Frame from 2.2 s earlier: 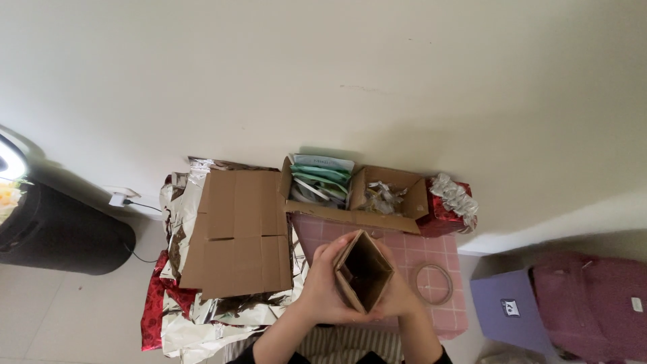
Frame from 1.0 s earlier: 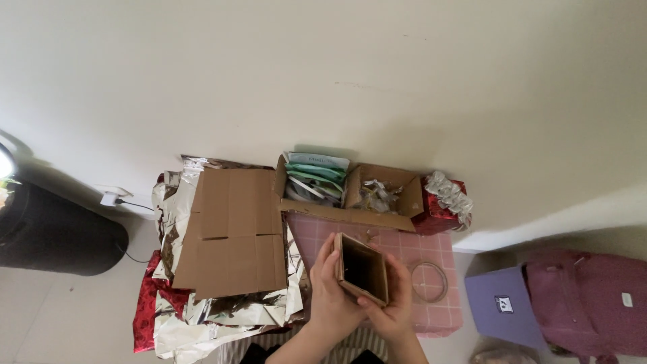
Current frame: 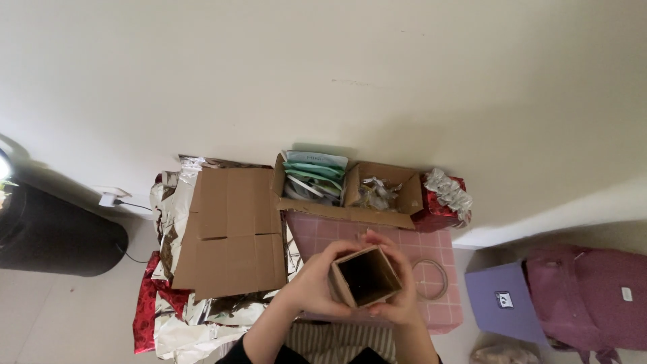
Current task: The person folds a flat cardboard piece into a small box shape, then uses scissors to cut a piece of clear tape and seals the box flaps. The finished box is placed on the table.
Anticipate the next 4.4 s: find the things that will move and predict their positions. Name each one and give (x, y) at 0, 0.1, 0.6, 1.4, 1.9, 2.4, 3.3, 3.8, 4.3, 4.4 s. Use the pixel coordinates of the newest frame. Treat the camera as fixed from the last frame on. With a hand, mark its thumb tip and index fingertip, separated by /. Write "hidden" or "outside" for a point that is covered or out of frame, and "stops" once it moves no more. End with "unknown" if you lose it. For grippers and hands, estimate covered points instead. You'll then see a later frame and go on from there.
left hand: (359, 311)/(361, 250) (348, 306)/(362, 245) (344, 306)/(366, 248) (348, 307)/(364, 249) (358, 314)/(359, 244) (363, 321)/(349, 265) (379, 299)/(337, 253) (378, 300)/(364, 246) (369, 309)/(356, 260) (370, 306)/(356, 260)
right hand: (371, 310)/(381, 247) (367, 308)/(383, 245) (371, 302)/(387, 267) (406, 298)/(371, 260) (396, 296)/(372, 247) (411, 303)/(397, 266) (385, 290)/(404, 254) (383, 279)/(401, 253) stops

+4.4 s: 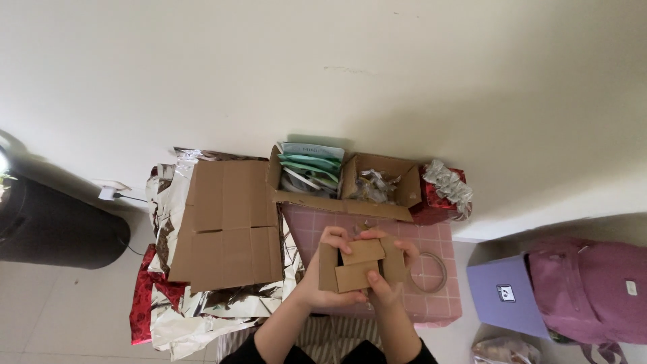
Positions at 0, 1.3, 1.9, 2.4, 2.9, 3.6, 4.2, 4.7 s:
small brown cardboard box: (360, 265) (364, 266) (363, 264) (360, 262) (360, 262) (358, 251) (360, 242) (358, 253)
left hand: (362, 300)/(348, 252) (366, 284)/(347, 260) (364, 282)/(346, 261) (368, 282)/(346, 230) (355, 266)/(354, 243) (352, 255)/(351, 245) (354, 245)/(355, 237) (364, 275)/(350, 244)
right hand: (372, 270)/(393, 247) (380, 260)/(392, 255) (388, 282)/(384, 236) (380, 270)/(367, 238) (371, 271)/(360, 240) (370, 263)/(362, 234) (371, 243)/(361, 229) (364, 259)/(353, 238)

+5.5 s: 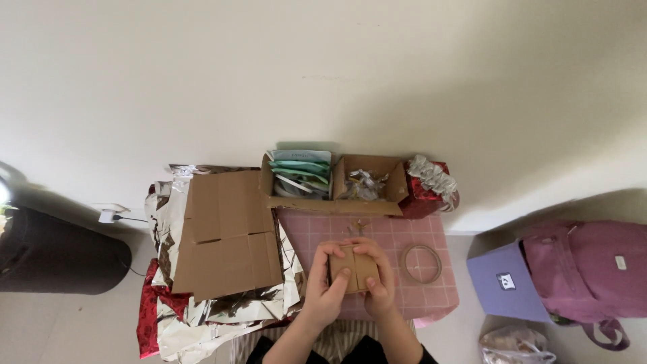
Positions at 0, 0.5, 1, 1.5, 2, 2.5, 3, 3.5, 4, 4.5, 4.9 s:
small brown cardboard box: (354, 268) (350, 254) (349, 258) (351, 263) (351, 263) (348, 266) (348, 266) (347, 268) (346, 267) (347, 270) (344, 272)
left hand: (343, 270)/(343, 259) (340, 256)/(338, 243) (339, 257)/(337, 249) (344, 264)/(344, 247) (343, 261)/(343, 246) (346, 267)/(340, 248) (347, 266)/(336, 248) (346, 267)/(334, 250) (346, 266)/(334, 250) (345, 264)/(334, 248) (347, 266)/(327, 239)
right hand: (368, 276)/(353, 252) (360, 262)/(350, 239) (362, 267)/(352, 240) (359, 271)/(356, 245) (356, 270)/(353, 242) (355, 267)/(345, 244) (343, 245)/(341, 241) (335, 239)/(346, 245) (351, 244)/(344, 242) (341, 234)/(340, 242) (333, 240)/(337, 240)

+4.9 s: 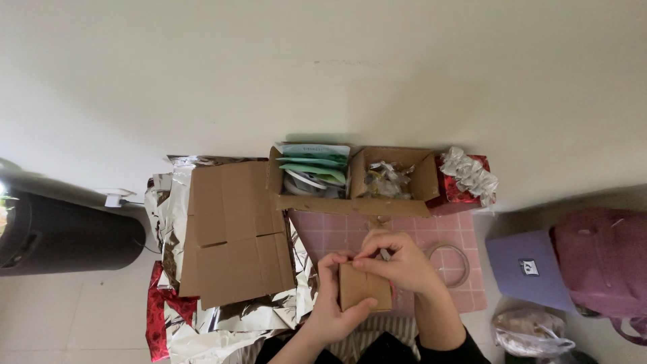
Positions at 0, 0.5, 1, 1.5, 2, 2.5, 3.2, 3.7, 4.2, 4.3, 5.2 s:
roll of clear tape: (446, 265) (446, 265) (446, 265) (446, 265) (446, 265) (446, 265) (454, 277) (455, 310) (455, 324) (454, 325) (425, 341)
left hand: (371, 300)/(347, 263) (371, 298)/(349, 260) (370, 299)/(358, 260) (372, 315)/(368, 285) (361, 356)/(353, 334) outside (481, 321)/(466, 281) outside/(478, 308) outside/(467, 317) outside/(472, 327) outside
right hand: (353, 263)/(358, 263) (356, 262)/(358, 261) (362, 257)/(366, 263) (382, 312)/(374, 278) (383, 348)/(402, 281) (453, 314)/(441, 280) (472, 305)/(469, 297) (489, 362)/(478, 355) outside outside outside

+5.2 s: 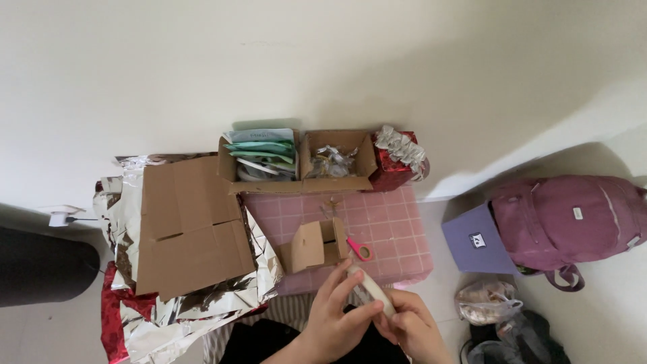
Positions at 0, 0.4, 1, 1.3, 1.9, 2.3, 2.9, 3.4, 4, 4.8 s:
roll of clear tape: (371, 291) (351, 307) (340, 312) (341, 316) (330, 322) (338, 325) (325, 335) (316, 344) (320, 327) (323, 328)
left hand: (374, 304)/(381, 302) (354, 319)/(356, 310) (345, 324)/(334, 303) (341, 334)/(347, 320) (346, 343)/(321, 300) (334, 334)/(333, 312) outside/(338, 328) outside/(334, 316) (334, 343)/(320, 307) (334, 342)/(325, 311)
right hand: (391, 324)/(392, 327) (369, 339)/(368, 344) (356, 334)/(337, 323) (356, 340)/(332, 323) (348, 344)/(341, 351) (349, 341)/(335, 337) (349, 357)/(332, 357) (353, 324)/(341, 323) (330, 319)/(341, 323) (333, 320)/(347, 325)

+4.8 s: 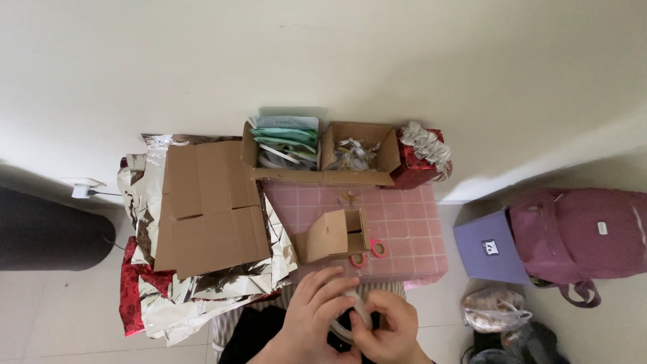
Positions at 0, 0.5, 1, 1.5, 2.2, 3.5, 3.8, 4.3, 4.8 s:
roll of clear tape: (348, 317) (342, 316) (340, 313) (340, 315) (341, 317) (364, 315) (367, 315) (371, 317) (364, 306)
left hand: (358, 332)/(352, 300) (347, 332)/(343, 303) (335, 334)/(344, 308) (341, 337)/(344, 306) (356, 344)/(347, 303) (380, 294)/(371, 294) (381, 296)/(379, 291) (382, 296)/(391, 261) (377, 283)/(377, 250)
right hand: (356, 311)/(370, 317) (368, 315)/(358, 304) (367, 299)/(367, 307) (374, 300)/(375, 308) (364, 301)/(368, 308) (410, 263)/(407, 264) (410, 255)/(408, 257) (395, 253)/(394, 260) (392, 236)/(387, 234)

